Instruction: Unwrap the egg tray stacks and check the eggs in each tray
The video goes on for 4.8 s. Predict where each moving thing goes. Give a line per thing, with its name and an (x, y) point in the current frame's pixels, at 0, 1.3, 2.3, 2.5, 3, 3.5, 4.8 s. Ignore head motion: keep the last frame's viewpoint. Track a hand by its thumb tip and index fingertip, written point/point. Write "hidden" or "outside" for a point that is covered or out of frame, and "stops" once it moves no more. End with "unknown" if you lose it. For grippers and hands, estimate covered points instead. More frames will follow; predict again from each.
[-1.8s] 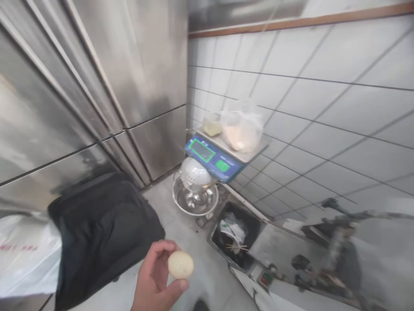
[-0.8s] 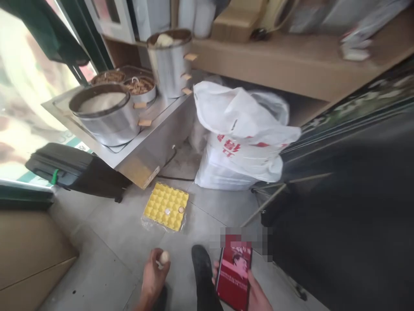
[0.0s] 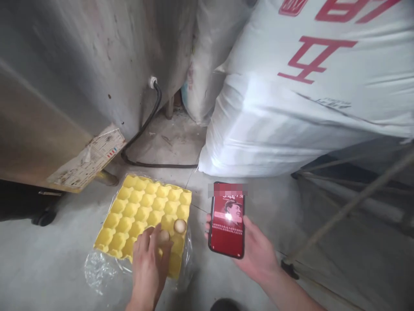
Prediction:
light brown egg: (180, 226) (183, 219) (169, 222) (170, 230) (175, 235) (177, 238) (180, 258)
smartphone with red screen: (228, 219) (224, 218) (224, 217) (224, 217) (222, 217) (221, 218) (219, 225)
left hand: (167, 237)/(162, 224) (174, 224)/(183, 225) (168, 232)/(165, 214) (167, 239)/(164, 221) (166, 245)/(170, 230) (169, 248)/(176, 230) (176, 270)/(174, 245)
right hand: (241, 217)/(217, 215) (232, 210)/(211, 209) (231, 209)/(212, 206) (231, 209)/(212, 206) (228, 208)/(208, 207) (229, 210)/(210, 208) (226, 216)/(207, 212)

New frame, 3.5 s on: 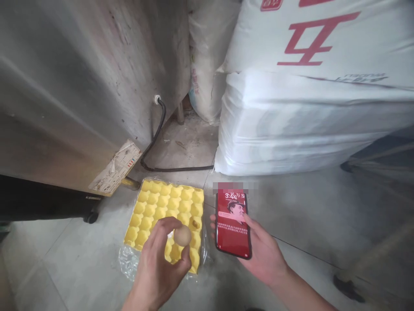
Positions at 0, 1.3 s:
light brown egg: (182, 236) (186, 253)
left hand: (179, 247)/(182, 229) (186, 267)/(182, 243)

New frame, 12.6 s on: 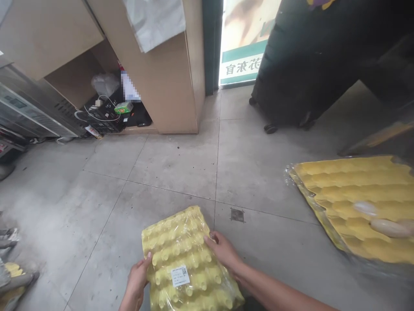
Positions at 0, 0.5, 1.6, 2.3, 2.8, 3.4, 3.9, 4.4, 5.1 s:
empty yellow egg tray cover: (186, 261) (181, 266) (182, 267) (190, 254) stops
clear plastic wrap: (184, 263) (181, 266) (182, 268) (182, 243) (185, 242) (186, 245) (189, 253) (190, 254) (189, 261)
left hand: (153, 251)/(155, 259) (154, 262)/(155, 268) (143, 256)/(145, 261) (222, 244)/(217, 236) (222, 247)/(219, 239) (218, 245)/(219, 247) (228, 272)/(228, 269) (225, 270)/(230, 275) (222, 288)/(226, 294)

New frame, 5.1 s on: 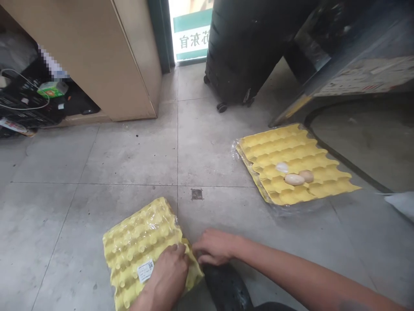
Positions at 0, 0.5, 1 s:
clear plastic wrap: (151, 251) (97, 230) hidden
left hand: (181, 266)/(186, 267) (62, 229)/(71, 228) unknown
right hand: (201, 262)/(198, 260) (200, 256)/(201, 260) (163, 212)/(158, 200)

